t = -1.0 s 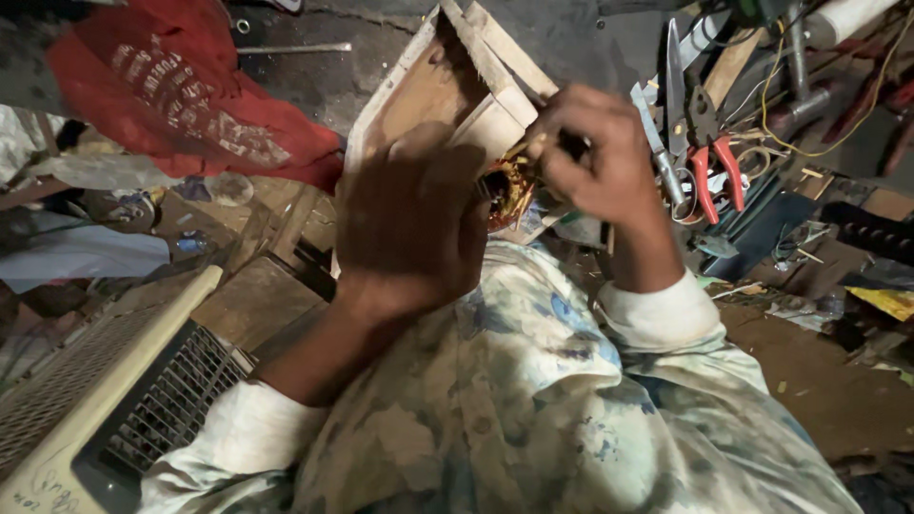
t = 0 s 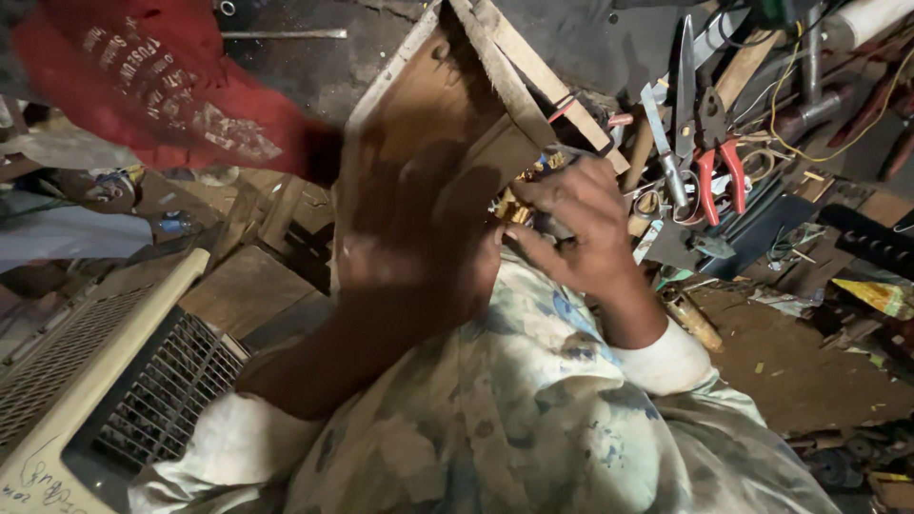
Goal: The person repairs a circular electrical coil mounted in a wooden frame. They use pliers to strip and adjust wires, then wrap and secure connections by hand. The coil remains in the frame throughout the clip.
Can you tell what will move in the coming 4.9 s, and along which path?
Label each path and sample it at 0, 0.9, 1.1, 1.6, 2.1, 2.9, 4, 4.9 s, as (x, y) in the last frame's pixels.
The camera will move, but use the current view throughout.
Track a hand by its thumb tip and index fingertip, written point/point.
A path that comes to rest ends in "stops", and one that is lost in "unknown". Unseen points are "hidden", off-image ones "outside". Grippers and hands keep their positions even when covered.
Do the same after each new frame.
wooden box frame: (457, 128) (469, 125) (464, 123) (470, 151) (471, 153) (490, 176) (483, 194) (483, 194)
circular coil in blue finned housing: (517, 203) (513, 202) (514, 198) (507, 205) (496, 218) (491, 222) (495, 226) (494, 193)
left hand: (482, 223)/(485, 170) (491, 223)/(489, 165) (490, 224)/(489, 168) (490, 221)/(480, 173) (491, 213)/(487, 162) (492, 210)/(486, 167) (495, 276)/(508, 266) (490, 236)/(511, 202)
right hand: (511, 226)/(523, 190) (541, 159)/(551, 158) (540, 152)/(554, 153) (546, 142)/(557, 145) (525, 183)/(529, 171) (493, 178)/(487, 155) (550, 224)/(557, 209) (530, 212)/(540, 198)

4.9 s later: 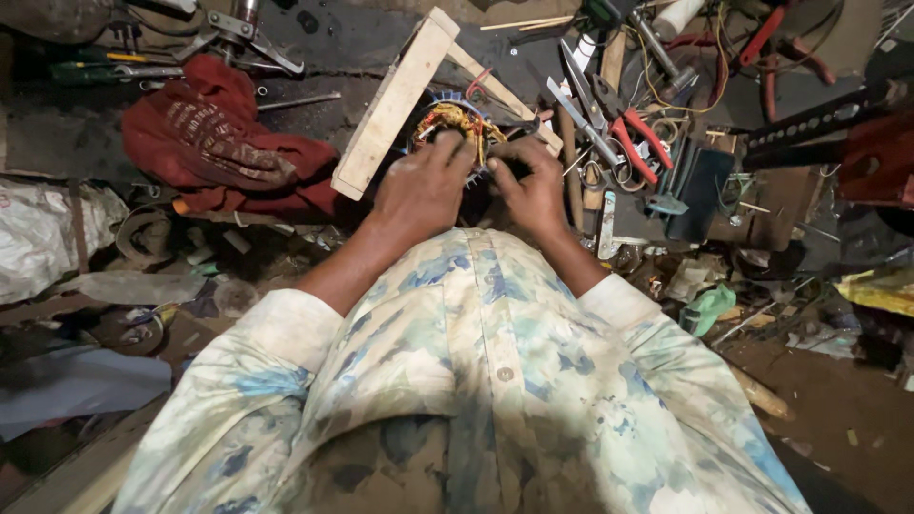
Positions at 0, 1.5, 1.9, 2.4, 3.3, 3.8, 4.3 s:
wooden box frame: (443, 121) (447, 132) (425, 146) (408, 154) (402, 140) (415, 151) (447, 152)
circular coil in blue finned housing: (454, 137) (443, 144) (443, 144) (443, 147) (439, 142) (434, 150) (434, 150)
left hand: (461, 179)/(469, 142) (375, 111)/(360, 63) (375, 112)/(377, 79) (384, 137)/(384, 98) (380, 135)/(382, 104) (376, 144)/(374, 107) (374, 132)/(357, 94)
right hand: (489, 160)/(493, 146) (512, 219)/(524, 190) (482, 234)/(488, 206) (413, 223)/(435, 161) (400, 184)/(421, 132) (418, 221)/(434, 187) (542, 227)/(553, 237)

